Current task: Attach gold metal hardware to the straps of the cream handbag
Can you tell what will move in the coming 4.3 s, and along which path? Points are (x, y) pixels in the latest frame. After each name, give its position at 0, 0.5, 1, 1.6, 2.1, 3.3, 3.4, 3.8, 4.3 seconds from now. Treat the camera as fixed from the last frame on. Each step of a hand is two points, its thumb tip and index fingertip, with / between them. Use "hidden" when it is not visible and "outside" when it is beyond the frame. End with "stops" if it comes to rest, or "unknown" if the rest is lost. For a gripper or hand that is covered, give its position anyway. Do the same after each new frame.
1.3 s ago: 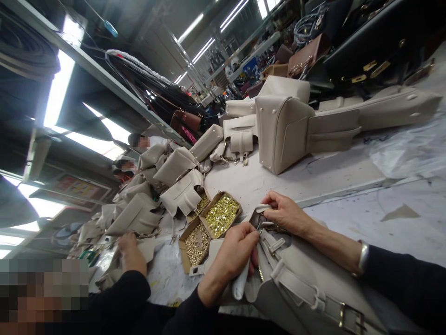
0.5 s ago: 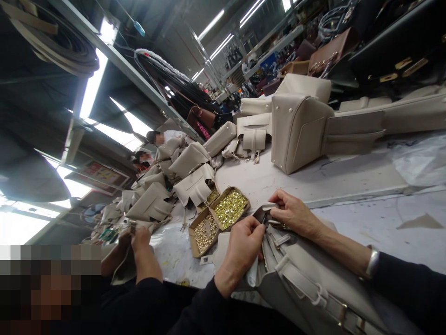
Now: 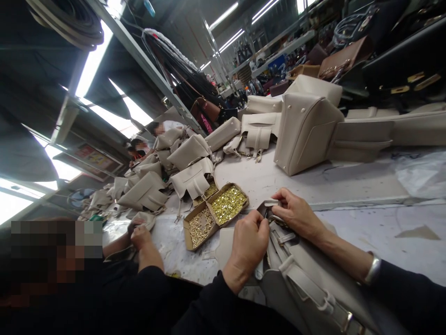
cream handbag with buckled straps: (304, 279) (303, 276) (295, 262) (295, 258) (294, 255) (292, 247) stops
awl with white wrapped handle: (261, 262) hidden hidden hidden hidden (261, 245) (261, 244) (260, 246) (255, 248)
left hand: (264, 222)/(265, 230) (265, 222)/(267, 226) (265, 221)/(267, 230) (265, 218)/(267, 226) (268, 216)/(270, 225) (269, 214)/(268, 222) (270, 214)/(268, 222) (268, 215)/(268, 222) (266, 217)/(265, 224)

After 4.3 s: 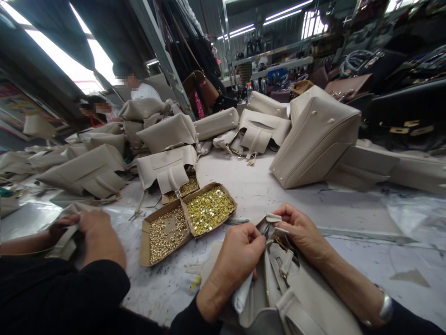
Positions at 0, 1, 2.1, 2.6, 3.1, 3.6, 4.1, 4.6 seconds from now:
cream handbag with buckled straps: (293, 288) (292, 288) (286, 276) (289, 286) (289, 295) (288, 308) (286, 313) (293, 317)
awl with white wrapped handle: (246, 284) (249, 294) (245, 274) (244, 279) (218, 276) hidden hidden hidden
left hand: (264, 239)/(263, 250) (261, 238)/(261, 249) (262, 234)/(261, 243) (263, 237)/(262, 246) (229, 225)/(228, 234) (206, 244)/(207, 245) (272, 252)/(265, 218) (279, 238)/(273, 227)
right hand: (271, 226)/(275, 219) (273, 228)/(275, 220) (268, 225)/(273, 220) (269, 225)/(273, 220) (270, 227)/(275, 221) (279, 231)/(276, 221) (284, 234)/(279, 224) (284, 232)/(280, 224)

